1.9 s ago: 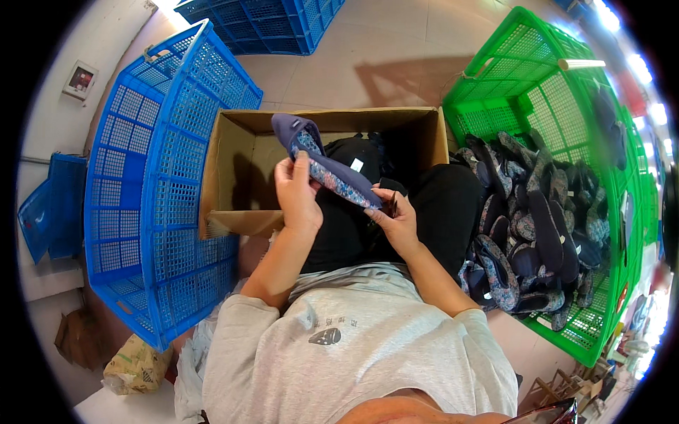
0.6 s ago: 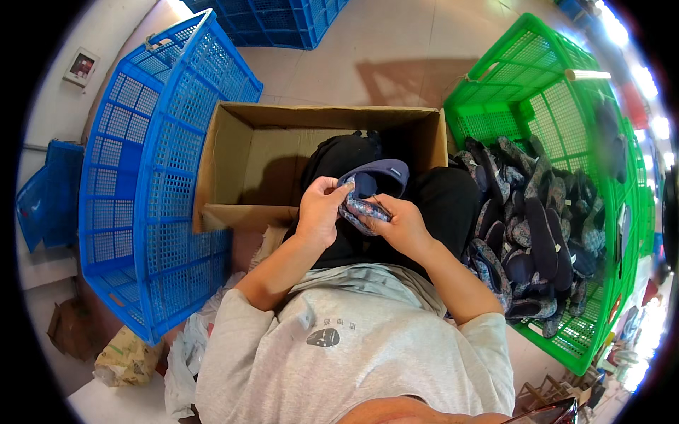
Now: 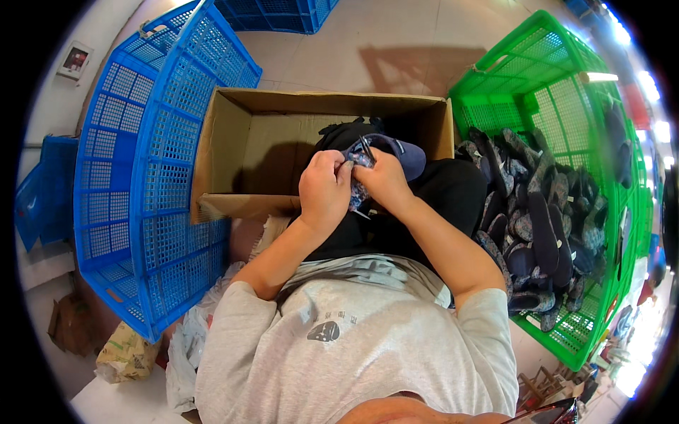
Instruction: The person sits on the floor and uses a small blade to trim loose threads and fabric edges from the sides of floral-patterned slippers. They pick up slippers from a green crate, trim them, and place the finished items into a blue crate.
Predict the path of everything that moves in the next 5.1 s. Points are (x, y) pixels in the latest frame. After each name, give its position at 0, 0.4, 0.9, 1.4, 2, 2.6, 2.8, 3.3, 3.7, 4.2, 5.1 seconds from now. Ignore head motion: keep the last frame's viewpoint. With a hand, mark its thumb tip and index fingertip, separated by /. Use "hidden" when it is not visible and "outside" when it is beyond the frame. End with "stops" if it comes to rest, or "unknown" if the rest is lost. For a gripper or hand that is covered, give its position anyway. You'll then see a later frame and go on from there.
navy slipper with floral lining: (380, 164) (366, 163) (366, 167) (368, 163) (354, 170) (357, 174) (349, 167) (347, 157) (347, 163) (340, 193) (327, 188)
small black thread snips: (367, 149) (372, 134) (372, 142) (372, 141) (396, 163) (379, 163) (370, 164) (372, 151) (374, 162) (385, 187) (390, 213)
left hand: (345, 162)/(339, 158) (337, 166)/(338, 169) (349, 193)/(339, 189) (336, 183)/(334, 169) (313, 155)/(321, 147) (351, 162)/(353, 145) (349, 141)/(347, 135) (339, 126)/(335, 125) (331, 134)/(333, 130) (300, 137)/(321, 115) (286, 131)/(286, 121)
right hand: (353, 166)/(355, 162) (350, 154)/(351, 152) (349, 157)/(353, 157) (349, 146)/(359, 149) (372, 173)/(384, 156) (372, 172)/(378, 163) (368, 173)/(372, 162) (367, 164)/(372, 155) (364, 179)/(368, 169) (364, 213)/(367, 200) (373, 229)/(377, 216)

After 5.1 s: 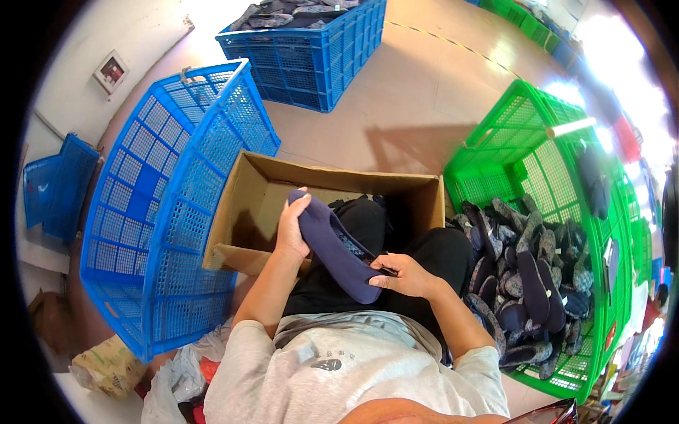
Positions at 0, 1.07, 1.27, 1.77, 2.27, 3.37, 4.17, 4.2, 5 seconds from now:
navy slipper with floral lining: (335, 247) (287, 161) (154, 136) hidden hidden hidden hidden hidden hidden
navy slipper with floral lining: (486, 321) hidden hidden hidden (486, 316) hidden hidden hidden (364, 249)
small black thread snips: (386, 270) (456, 228) (460, 234) (490, 278) (488, 330) hidden hidden hidden (377, 272)
left hand: (306, 197)/(306, 189) (234, 190)/(233, 177) (176, 183)/(172, 176) (314, 207)/(315, 198) (324, 216)/(325, 207) (168, 205)/(168, 207) (173, 213)/(166, 213) (172, 218)/(163, 215) (372, 236)/(366, 189)
right hand: (372, 282)/(375, 273) (462, 218)/(460, 215) (465, 225)/(462, 222) (498, 271)/(497, 268) (484, 327)/(492, 326) (492, 331)/(498, 330) (503, 333)/(510, 332) (506, 330)/(512, 330) (363, 272)/(371, 269)

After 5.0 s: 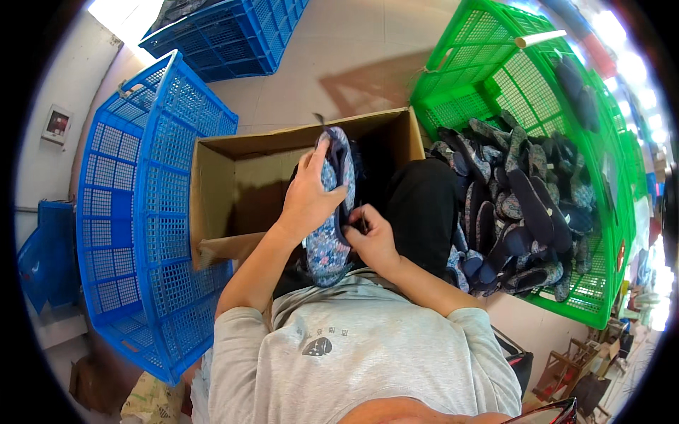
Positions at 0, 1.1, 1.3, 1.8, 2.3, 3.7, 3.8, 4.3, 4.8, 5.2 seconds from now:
navy slipper with floral lining: (332, 207) (318, 247) (316, 245) (311, 244) (311, 245) (315, 241) (315, 239) (322, 243) (325, 241) (328, 239)
small black thread snips: (359, 225) (386, 183) (384, 184) (381, 184) (374, 194) (372, 197) (372, 196) (369, 199) (368, 195) (351, 194)
left hand: (342, 188)/(322, 140) (342, 229)/(342, 197) (344, 208)/(340, 196) (341, 186)/(339, 189) (345, 186)/(339, 189) (278, 175)/(279, 169) (313, 191)/(312, 184) (338, 211)/(338, 203) (334, 207)/(333, 207) (334, 206)/(333, 207)
right hand: (344, 229)/(351, 223) (367, 186)/(364, 184) (366, 188)/(362, 186) (364, 189)/(361, 189) (371, 200)/(371, 191) (355, 211)/(360, 202) (355, 211)/(361, 201) (351, 212)/(358, 202) (359, 203)/(364, 191) (354, 199)/(357, 187)

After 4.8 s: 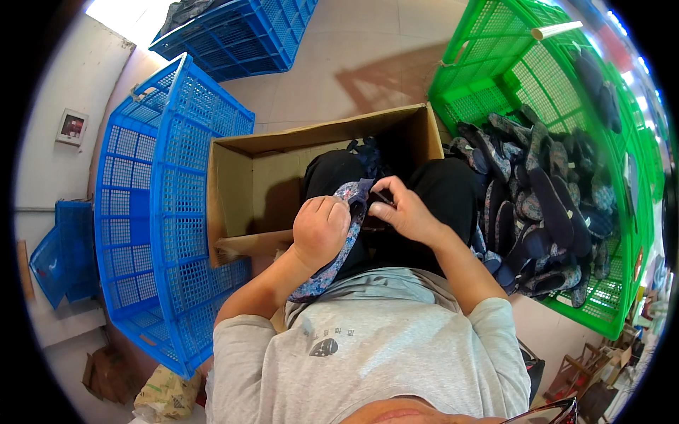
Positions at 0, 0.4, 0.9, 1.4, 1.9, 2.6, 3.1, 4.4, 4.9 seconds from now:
navy slipper with floral lining: (337, 244) (340, 242) (340, 242) (340, 242) (339, 243) (339, 244) (331, 246) (325, 252) (324, 252)
small black thread snips: (382, 197) (364, 196) (359, 199) (359, 200) (363, 195) (382, 177) (395, 176) (402, 191) (381, 215)
left hand: (347, 209)/(345, 210) (347, 209)/(345, 210) (344, 206)/(343, 209) (346, 206)/(343, 210) (348, 207)/(345, 210) (352, 211)/(353, 197) (367, 202)/(365, 198) (368, 202)/(363, 205) (369, 191)/(370, 195)
right hand: (372, 206)/(378, 193) (366, 202)/(370, 189) (368, 203)/(369, 190) (368, 204)/(369, 194) (365, 201)/(369, 197) (360, 186)/(363, 175) (371, 184)/(375, 173) (393, 190)/(382, 185) (387, 216)/(379, 217)

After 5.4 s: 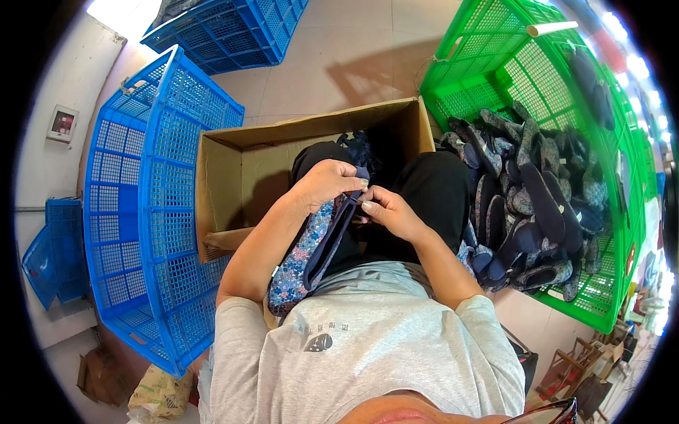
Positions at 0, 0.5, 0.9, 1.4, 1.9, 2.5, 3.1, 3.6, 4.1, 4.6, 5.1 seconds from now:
navy slipper with floral lining: (316, 246) (315, 246) (315, 246) (312, 248) (311, 247) (315, 251) (325, 238) (343, 221) (344, 247) (347, 234) (358, 223)
small black thread snips: (363, 198) (361, 198) (360, 198) (359, 195) (368, 209) (355, 203) (362, 189) (376, 162) (368, 211) (361, 185) (354, 171)
left hand: (363, 184)/(363, 190) (364, 183)/(364, 190) (363, 184)/(363, 190) (365, 181)/(364, 187) (349, 157)/(346, 146) (334, 219)/(337, 182) (330, 198)/(345, 175) (337, 181)/(344, 151) (337, 236)/(340, 230) (326, 212)/(343, 205) (348, 207)/(361, 186)
right hand: (364, 204)/(364, 208) (361, 202)/(360, 205) (361, 201)/(360, 204) (361, 199)/(359, 202) (349, 218)/(359, 204) (339, 212)/(352, 194) (354, 207)/(359, 174) (365, 168)/(361, 152) (373, 226)/(359, 219) (346, 204)/(340, 200) (340, 190)/(336, 187)

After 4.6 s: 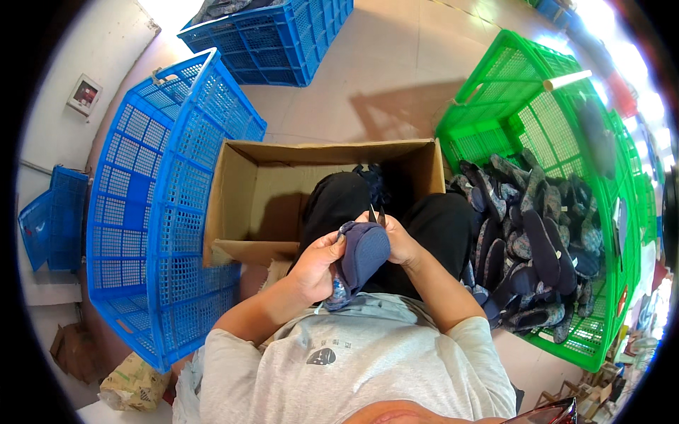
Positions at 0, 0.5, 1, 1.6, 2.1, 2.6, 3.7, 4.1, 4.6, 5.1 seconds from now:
navy slipper with floral lining: (359, 260) (370, 251) (346, 225) (322, 210) (330, 208) (333, 240) (332, 235) stops
small black thread snips: (377, 216) (371, 202) (388, 211) (391, 214) (392, 215) (386, 224) (405, 209) (371, 221) stops
left hand: (343, 237)/(358, 233) (364, 235)/(378, 217) (338, 196)/(337, 188) (299, 182)/(301, 180) (344, 238)/(353, 220) (331, 250)/(337, 228) (331, 243)/(332, 221) stops
right hand: (361, 232)/(355, 228) (356, 218)/(352, 215) (376, 214)/(367, 214) (377, 218)/(372, 216) (375, 220)/(371, 213) (373, 227)/(362, 227) (388, 206)/(382, 209) (373, 221)/(368, 215) (366, 225)/(363, 217) (364, 224)/(365, 216)

